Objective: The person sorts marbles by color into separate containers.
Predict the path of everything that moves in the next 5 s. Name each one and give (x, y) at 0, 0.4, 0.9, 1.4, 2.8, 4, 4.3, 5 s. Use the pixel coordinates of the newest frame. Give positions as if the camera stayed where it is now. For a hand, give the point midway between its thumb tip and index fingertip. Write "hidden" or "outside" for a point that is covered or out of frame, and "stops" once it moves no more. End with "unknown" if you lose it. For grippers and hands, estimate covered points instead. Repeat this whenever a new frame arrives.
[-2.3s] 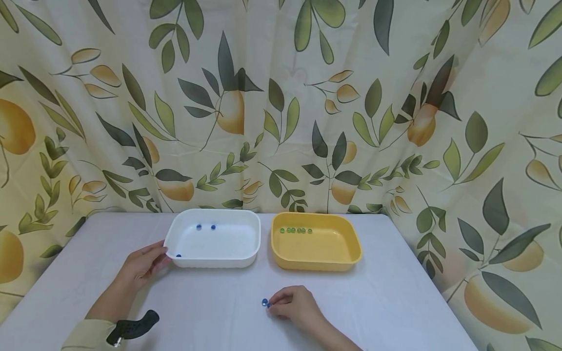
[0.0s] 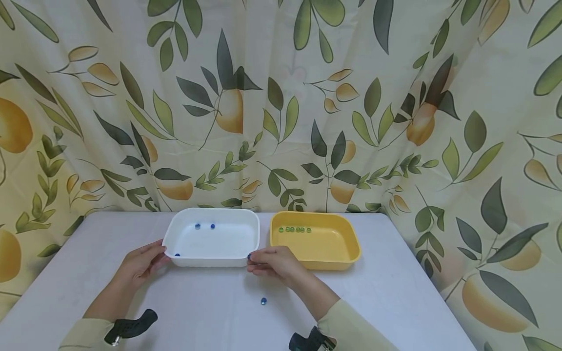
blue glass marble: (249, 256) (245, 250) (241, 243) (239, 236) (193, 227) stops
right hand: (259, 255) (255, 249) (252, 243) (249, 237) (261, 240) (279, 286) (277, 294) (272, 300)

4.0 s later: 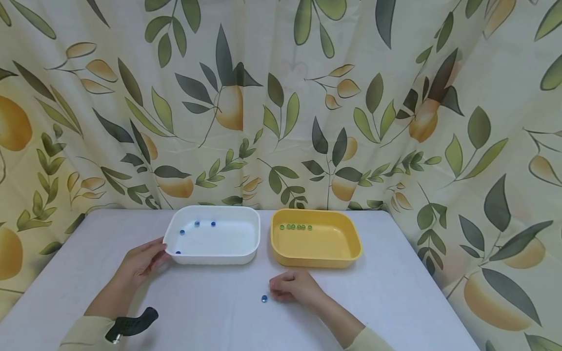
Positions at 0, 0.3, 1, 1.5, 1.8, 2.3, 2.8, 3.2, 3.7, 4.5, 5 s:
blue glass marble: (264, 298) (264, 298) (263, 297) hidden hidden hidden (263, 295) (262, 293) (257, 288) (245, 266) (243, 250)
right hand: (279, 284) (278, 291) (273, 298) (272, 299) (272, 299) (272, 298) (273, 295) (273, 295) (268, 289) (255, 265) (253, 249)

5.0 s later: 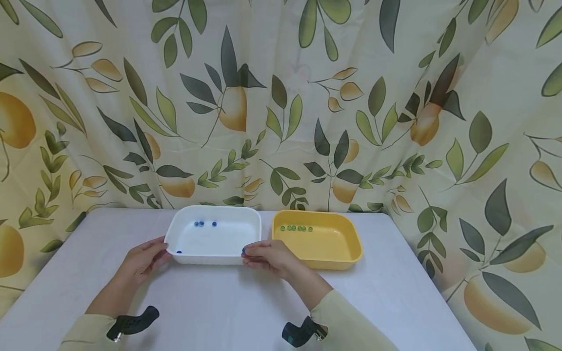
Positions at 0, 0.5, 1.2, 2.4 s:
blue glass marble: (244, 251) (241, 242) (230, 246) (230, 246)

